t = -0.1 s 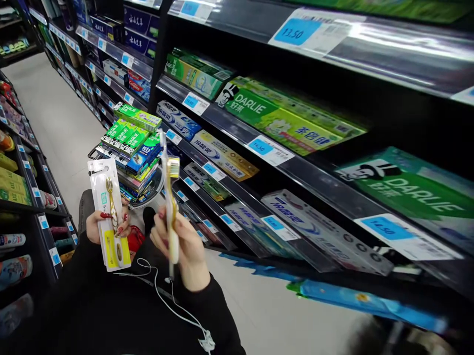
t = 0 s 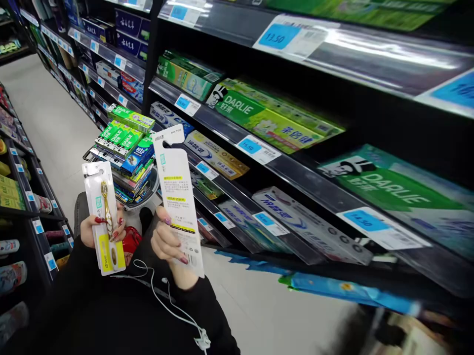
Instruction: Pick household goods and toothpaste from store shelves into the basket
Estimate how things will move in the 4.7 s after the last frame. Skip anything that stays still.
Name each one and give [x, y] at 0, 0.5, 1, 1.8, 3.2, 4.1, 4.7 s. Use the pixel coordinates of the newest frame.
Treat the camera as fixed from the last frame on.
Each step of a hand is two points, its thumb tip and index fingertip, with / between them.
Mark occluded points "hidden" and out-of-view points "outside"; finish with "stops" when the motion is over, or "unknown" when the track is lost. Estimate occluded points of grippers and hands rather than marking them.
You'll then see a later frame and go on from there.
gold toothbrush in white and yellow pack: [179, 202] [157, 202] [170, 185] hidden hidden hidden hidden
gold toothbrush in white and yellow pack: [105, 218] [104, 221] [125, 238] [95, 221] [110, 216] [173, 209] [155, 199]
blue toothbrush in white and yellow pack: hidden hidden hidden hidden [93, 211] [100, 226] [108, 227]
left hand: [100, 220]/[118, 200] [98, 223]/[118, 207] [117, 263]/[145, 243] [99, 227]/[109, 216] [108, 215]/[115, 200] [103, 220]/[117, 212] [119, 236]/[126, 228]
right hand: [176, 214]/[164, 224] [164, 216]/[159, 216] [165, 200]/[157, 193] unknown

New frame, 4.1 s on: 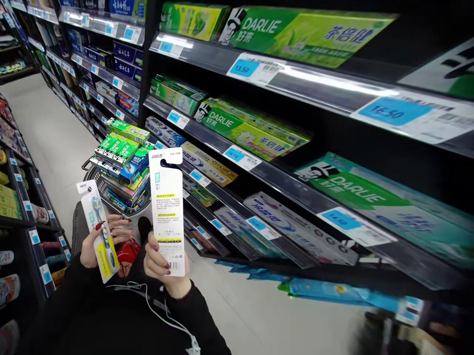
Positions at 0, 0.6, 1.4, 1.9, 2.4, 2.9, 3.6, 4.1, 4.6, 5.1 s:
gold toothbrush in white and yellow pack: [168, 212] [152, 203] [158, 212] [141, 198] [135, 207] [130, 206] hidden hidden hidden hidden
blue toothbrush in white and yellow pack: [99, 231] [108, 231] [117, 251] [80, 226] [75, 229] [82, 227] [125, 223] [160, 221] [148, 224] [161, 190]
left hand: [103, 225]/[116, 217] [118, 240]/[125, 232] [125, 266]/[143, 254] [91, 224]/[96, 214] [85, 224]/[88, 216] [91, 222]/[96, 213] [109, 218]/[145, 238] [151, 262]/[144, 245] [125, 251]/[156, 254] [97, 234]/[84, 222]
right hand: [165, 241]/[159, 249] [145, 225]/[151, 228] [172, 165]/[172, 172] [153, 190]/[153, 193] [137, 206]/[136, 208] [134, 206]/[133, 207] [138, 184]/[142, 190] [171, 184]/[167, 190] [173, 190]/[173, 183] [175, 190]/[173, 189]

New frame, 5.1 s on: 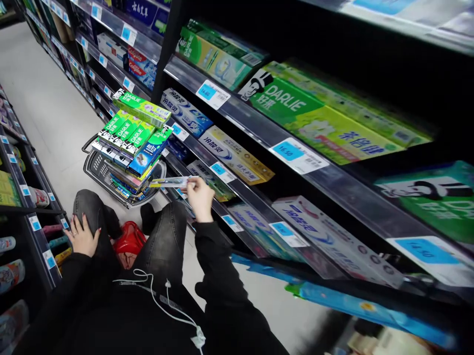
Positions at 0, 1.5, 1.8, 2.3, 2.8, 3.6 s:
blue toothbrush in white and yellow pack: [173, 182] [135, 190] [136, 192] [133, 193] [136, 191] hidden
right hand: [189, 183]/[186, 181] [134, 192]/[136, 195] [134, 195]/[136, 197] [136, 198]/[135, 199] [140, 194]/[141, 195] [131, 192]/[130, 192]

